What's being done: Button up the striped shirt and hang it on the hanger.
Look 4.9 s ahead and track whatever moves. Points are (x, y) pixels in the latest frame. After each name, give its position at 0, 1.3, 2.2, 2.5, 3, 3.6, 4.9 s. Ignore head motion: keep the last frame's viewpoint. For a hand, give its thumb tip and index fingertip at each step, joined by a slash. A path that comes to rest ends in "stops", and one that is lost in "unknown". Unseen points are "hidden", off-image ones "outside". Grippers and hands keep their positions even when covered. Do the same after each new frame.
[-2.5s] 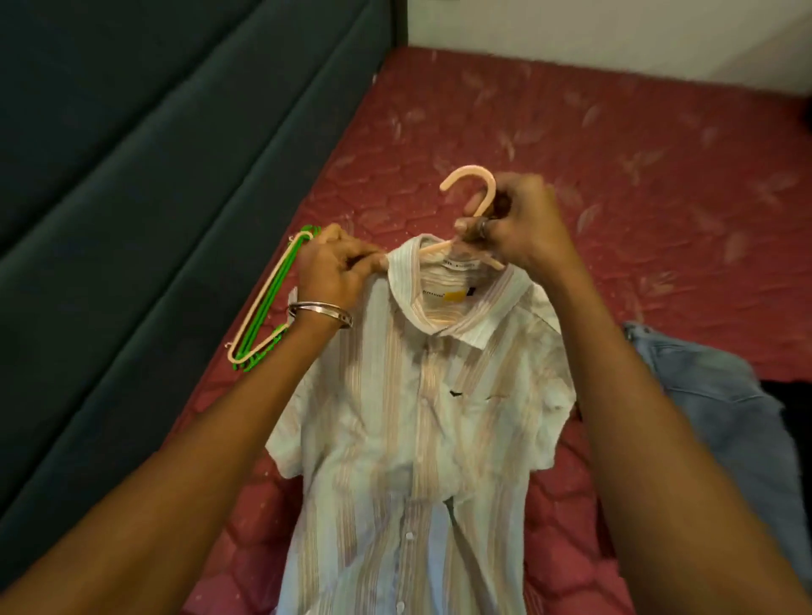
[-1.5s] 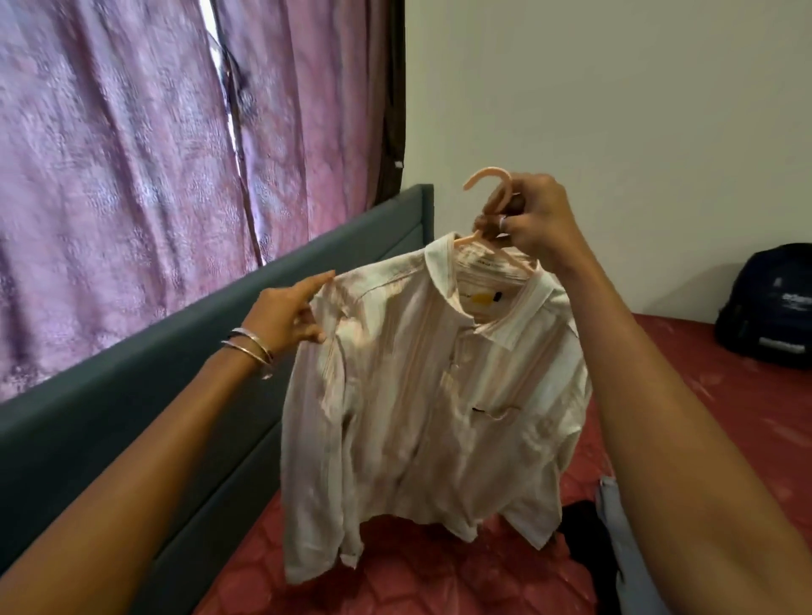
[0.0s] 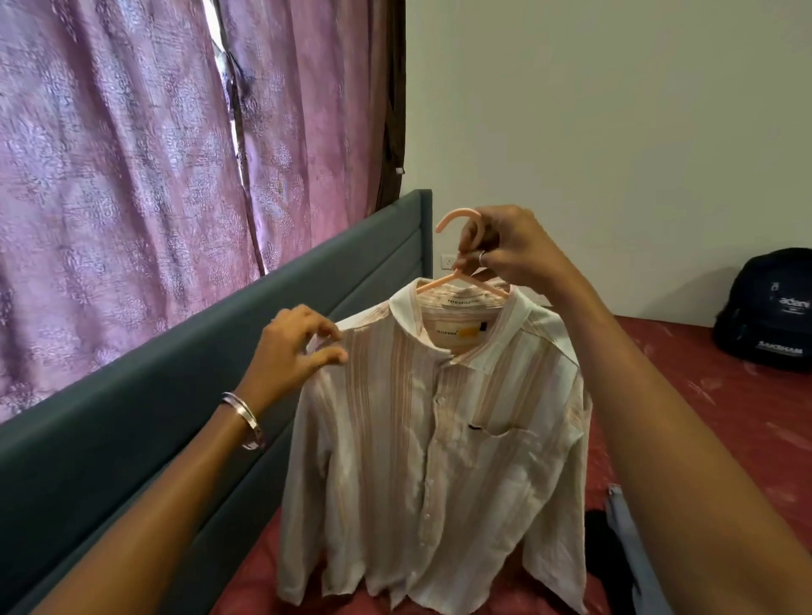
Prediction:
striped shirt: (438, 437) (380, 400) (375, 427) (374, 415) (380, 414) (382, 423) (407, 426)
peach plastic hanger: (463, 270) (361, 226) (358, 235) (359, 236) (375, 250) (375, 267) (424, 253)
left hand: (351, 346)/(338, 332) (345, 233)/(344, 234) (340, 239)/(342, 243) (338, 241)/(340, 242) (359, 254)/(353, 259) (360, 272)/(357, 278) (347, 303)/(337, 287)
right hand: (466, 261)/(462, 250) (497, 292)/(482, 266) (488, 296)/(478, 297) (537, 315)/(512, 307) (445, 269)/(446, 258) (424, 344)/(424, 336) (427, 215)/(426, 213)

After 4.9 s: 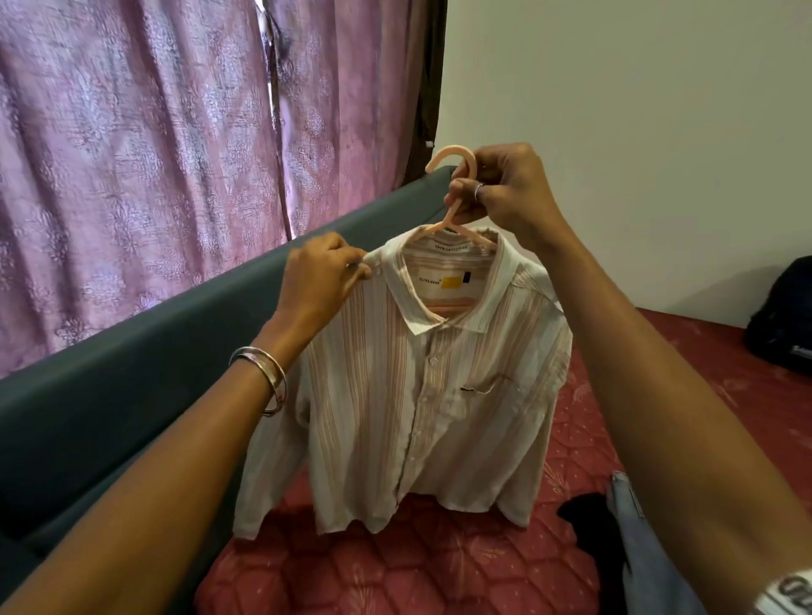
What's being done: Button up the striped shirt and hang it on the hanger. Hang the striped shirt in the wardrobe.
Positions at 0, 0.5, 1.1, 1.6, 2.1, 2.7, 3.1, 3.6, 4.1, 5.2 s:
striped shirt: (419, 387) (421, 395) (68, 446) hidden hidden hidden hidden hidden hidden hidden
peach plastic hanger: (448, 222) (426, 235) outside hidden hidden hidden hidden hidden hidden hidden
left hand: (371, 267)/(362, 251) (407, 252)/(409, 228) outside unknown
right hand: (454, 184)/(453, 183) (426, 198)/(425, 193) (137, 168)/(148, 163) unknown

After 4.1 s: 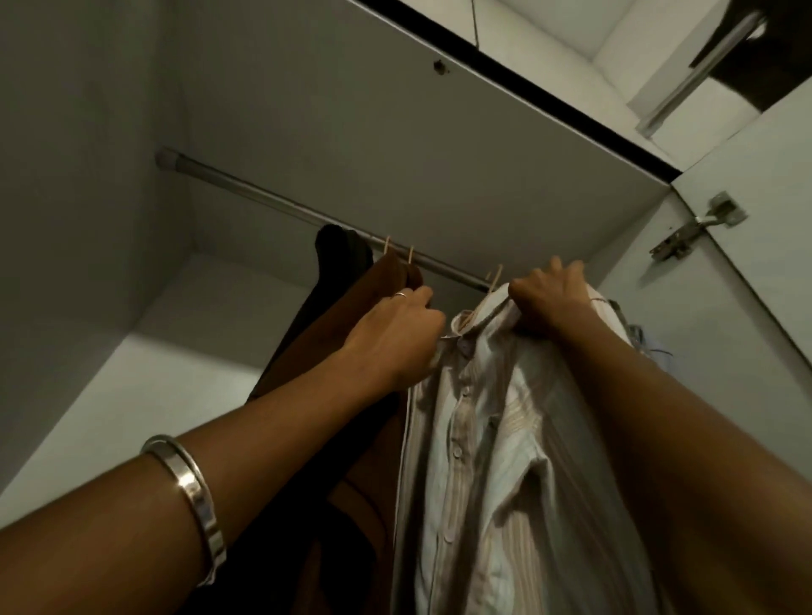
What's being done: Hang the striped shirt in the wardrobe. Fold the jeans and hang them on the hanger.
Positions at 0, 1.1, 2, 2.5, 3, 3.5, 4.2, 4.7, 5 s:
striped shirt: (507, 463) (594, 599) hidden hidden hidden hidden hidden hidden hidden
peach plastic hanger: (492, 287) (526, 300) hidden hidden hidden hidden hidden hidden hidden
left hand: (436, 333)/(435, 322) (449, 361)/(414, 284) unknown
right hand: (516, 322)/(519, 299) (577, 381)/(593, 363) unknown

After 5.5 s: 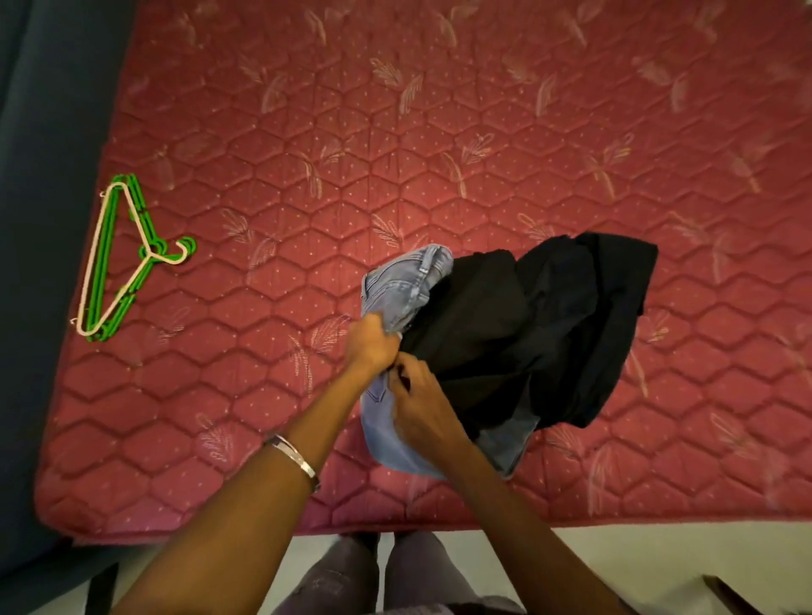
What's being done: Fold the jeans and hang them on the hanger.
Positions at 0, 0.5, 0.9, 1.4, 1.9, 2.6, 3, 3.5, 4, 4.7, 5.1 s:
blue-grey jeans: (400, 349) (319, 267) outside outside outside outside outside (170, 239) (74, 294) (70, 291) (3, 278)
black garment: (527, 330) (541, 336) outside stops
left hand: (399, 332)/(386, 328) (219, 221)/(269, 218) unknown
right hand: (395, 390)/(389, 370) (477, 376)/(466, 351) unknown

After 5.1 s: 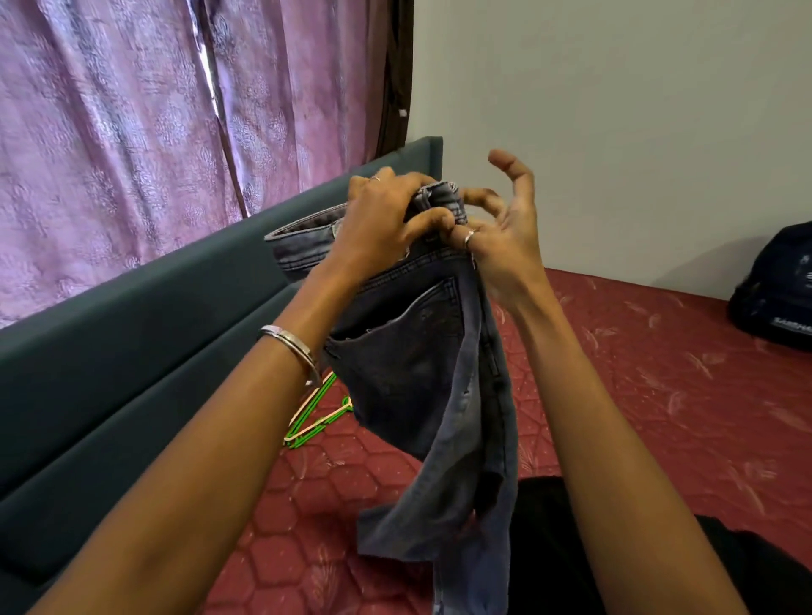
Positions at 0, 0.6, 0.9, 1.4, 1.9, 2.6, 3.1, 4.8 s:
blue-grey jeans: (425, 374) (393, 312) (370, 310) (336, 317) (331, 354) (361, 399) (363, 513) (375, 546)
left hand: (450, 206)/(433, 184) (359, 76)/(338, 75) (359, 37)/(352, 49) (315, 55)/(311, 62) (214, 58)/(213, 57) (292, 176)/(287, 179) (247, 327)/(235, 336) (359, 594)/(387, 586)
right hand: (440, 226)/(485, 164) (495, 361)/(498, 342) (463, 347)/(466, 320) (357, 388)/(383, 372) (467, 407)/(463, 401) (444, 470)/(469, 479) (505, 536)/(488, 521) (466, 568)/(465, 567)

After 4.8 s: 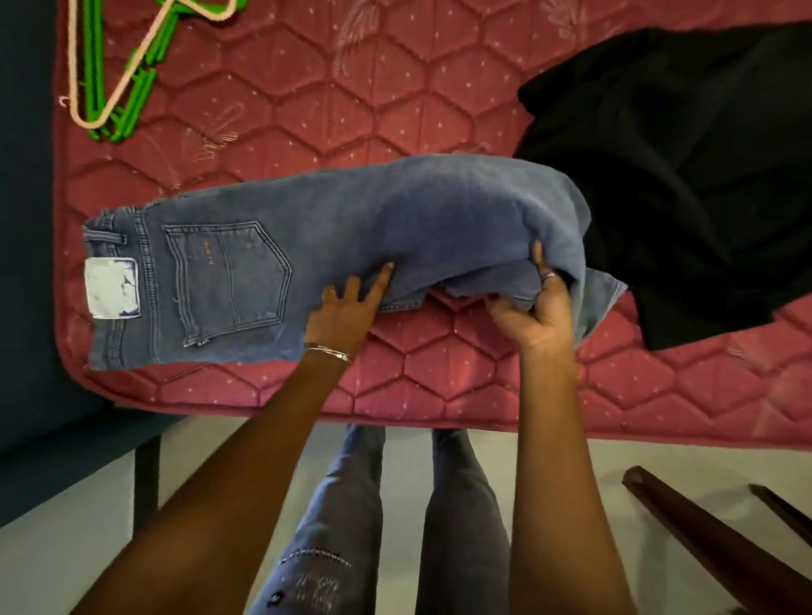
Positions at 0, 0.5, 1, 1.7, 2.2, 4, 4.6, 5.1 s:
blue-grey jeans: (355, 254) (441, 276) (450, 291) (558, 296) (482, 291) (276, 322) (283, 317) (289, 313)
left hand: (354, 310)/(387, 283) (362, 335)/(411, 298) (522, 350)/(513, 309) (612, 294)/(587, 278) (492, 346)/(510, 311) (22, 302)/(139, 295) unknown
right hand: (525, 249)/(515, 242) (709, 370)/(776, 330) (715, 371)/(689, 377) (755, 341)/(788, 331) (732, 348)/(733, 346) (216, 396)/(186, 355) unknown

